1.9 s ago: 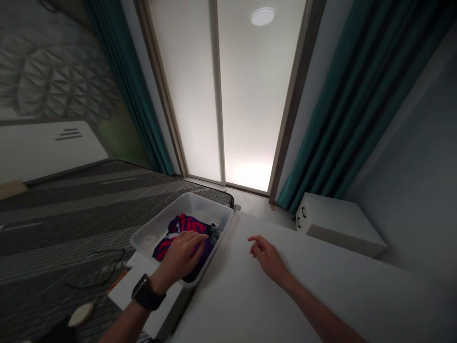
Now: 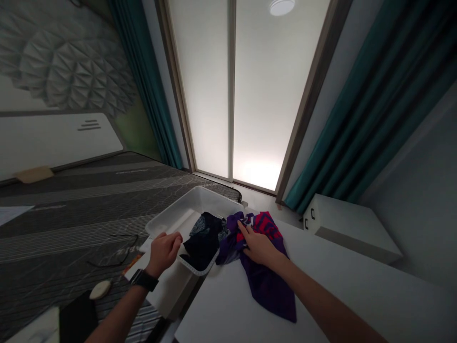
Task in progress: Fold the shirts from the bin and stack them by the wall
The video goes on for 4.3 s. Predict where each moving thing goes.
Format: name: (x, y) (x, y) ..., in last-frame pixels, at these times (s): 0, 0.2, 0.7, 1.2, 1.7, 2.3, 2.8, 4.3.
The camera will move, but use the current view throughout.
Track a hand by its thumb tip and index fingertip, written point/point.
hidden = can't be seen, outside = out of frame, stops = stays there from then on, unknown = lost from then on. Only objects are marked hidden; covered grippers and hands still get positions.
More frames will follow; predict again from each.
purple shirt with pink-striped sleeve: (261, 255) (266, 266) (281, 292) (300, 302) (301, 302) (313, 305) (333, 307) (359, 326)
left hand: (180, 237)/(181, 245) (183, 234)/(184, 239) (242, 260)/(251, 252) (283, 247)/(284, 249) (284, 254)/(282, 257) (290, 261)/(286, 247) (289, 242)/(292, 242) (331, 265)/(333, 246)
right hand: (245, 251)/(238, 228) (255, 256)/(247, 251) (278, 244)/(267, 241) (344, 274)/(333, 268) (364, 300)/(351, 298) (383, 296)/(377, 307) (420, 289)/(397, 281) (428, 293)/(416, 303)

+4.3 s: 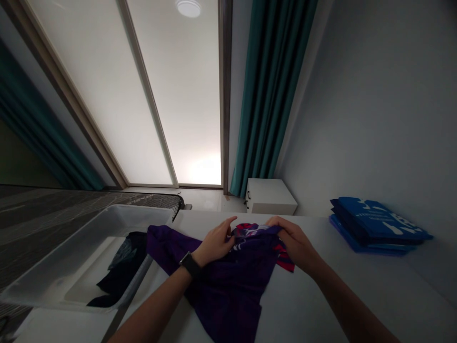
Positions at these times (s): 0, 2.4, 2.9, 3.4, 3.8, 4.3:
purple shirt with pink-striped sleeve: (230, 274) (245, 200) (243, 210) (241, 233) (246, 253) (244, 249)
left hand: (237, 235)/(240, 219) (214, 191)/(219, 187) (214, 207)/(217, 207) (212, 251)/(215, 240) (209, 287)/(211, 283) (230, 257)/(236, 243)
right hand: (272, 228)/(269, 237) (273, 183)/(264, 180) (273, 208)/(266, 212) (278, 255)/(270, 243) (294, 294)/(278, 276) (267, 256)/(251, 244)

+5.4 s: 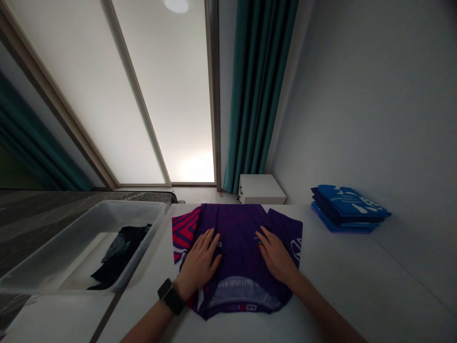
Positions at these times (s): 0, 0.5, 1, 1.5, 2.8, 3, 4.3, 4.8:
purple shirt with pink-striped sleeve: (238, 253) (248, 253) (234, 255) (250, 257) (251, 255) (246, 256) (242, 260) (240, 263)
left hand: (219, 254)/(221, 235) (229, 243)/(230, 228) (208, 244)/(202, 228) (224, 242)/(223, 226) (210, 218)/(211, 210) (196, 218)/(197, 212) (220, 218)/(218, 208) unknown
right hand: (262, 245)/(256, 232) (275, 240)/(276, 228) (261, 241)/(260, 227) (280, 256)/(283, 240) (232, 241)/(230, 228) (232, 241)/(230, 228) (238, 234)/(236, 222) (236, 241)/(239, 226)

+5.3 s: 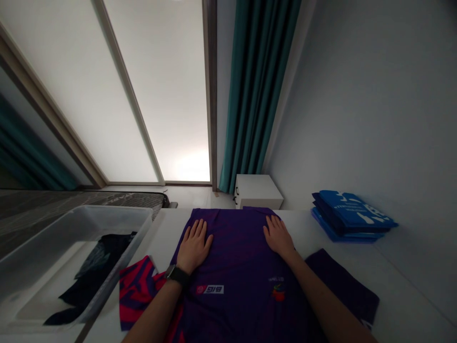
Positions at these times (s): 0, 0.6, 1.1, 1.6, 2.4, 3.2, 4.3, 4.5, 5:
purple shirt with pink-striped sleeve: (239, 274) (236, 275) (231, 277) (231, 278) (228, 276) (230, 276) (238, 273) stops
left hand: (211, 236)/(207, 223) (215, 224)/(213, 213) (201, 228)/(195, 216) (209, 239)/(204, 225) (195, 209)/(192, 212) (196, 209)/(192, 218) (192, 208)/(192, 204) (188, 212)/(191, 210) (187, 215)/(190, 212)
right hand: (265, 227)/(267, 217) (258, 239)/(260, 224) (259, 240)/(260, 227) (234, 238)/(232, 226) (256, 223)/(250, 219) (258, 218)/(258, 219) (277, 211)/(275, 206) (282, 215)/(277, 212) (280, 218)/(276, 214)

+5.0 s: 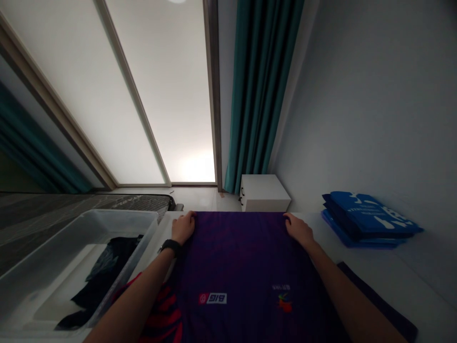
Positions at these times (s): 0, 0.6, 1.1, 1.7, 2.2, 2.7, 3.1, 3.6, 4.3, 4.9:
purple shirt with pink-striped sleeve: (243, 278) (240, 279) (243, 280) (243, 278) (243, 278) (242, 288) (241, 291) (239, 291) (238, 287) (237, 287)
left hand: (192, 218)/(195, 216) (194, 223)/(197, 220) (190, 225)/(190, 220) (214, 225)/(209, 214) (214, 227)/(209, 215) (210, 255)/(204, 236) (205, 243)/(201, 227) (203, 245)/(198, 229) (204, 228)/(200, 215) (209, 240)/(205, 225)
right hand: (287, 221)/(283, 217) (288, 229)/(283, 221) (290, 227)/(286, 220) (265, 226)/(268, 214) (265, 227)/(269, 215) (270, 252)/(274, 235) (272, 243)/(273, 228) (271, 243)/(274, 229) (267, 230)/(270, 218) (263, 238)/(266, 225)

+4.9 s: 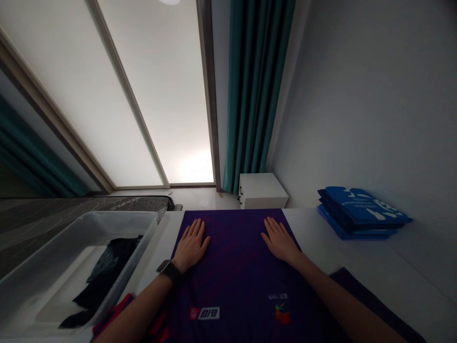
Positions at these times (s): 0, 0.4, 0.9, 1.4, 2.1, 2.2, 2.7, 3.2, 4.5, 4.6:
purple shirt with pink-striped sleeve: (238, 281) (238, 278) (238, 268) (240, 267) (237, 252) (238, 252) (238, 253) (237, 253) (235, 247) (234, 246)
left hand: (208, 237)/(205, 223) (208, 243)/(205, 226) (210, 223)/(208, 212) (211, 250)/(207, 233) (216, 247)/(215, 231) (218, 256)/(216, 237) (217, 265)/(218, 244) (226, 278)/(228, 254) (296, 275)/(293, 249) (296, 277)/(293, 250)
right hand: (262, 233)/(265, 221) (261, 240)/(263, 225) (259, 222)/(261, 211) (261, 248)/(264, 231) (255, 251)/(256, 233) (253, 261)/(256, 239) (258, 269)/(258, 247) (262, 273)/(259, 251) (313, 254)/(310, 237) (314, 253)/(311, 236)

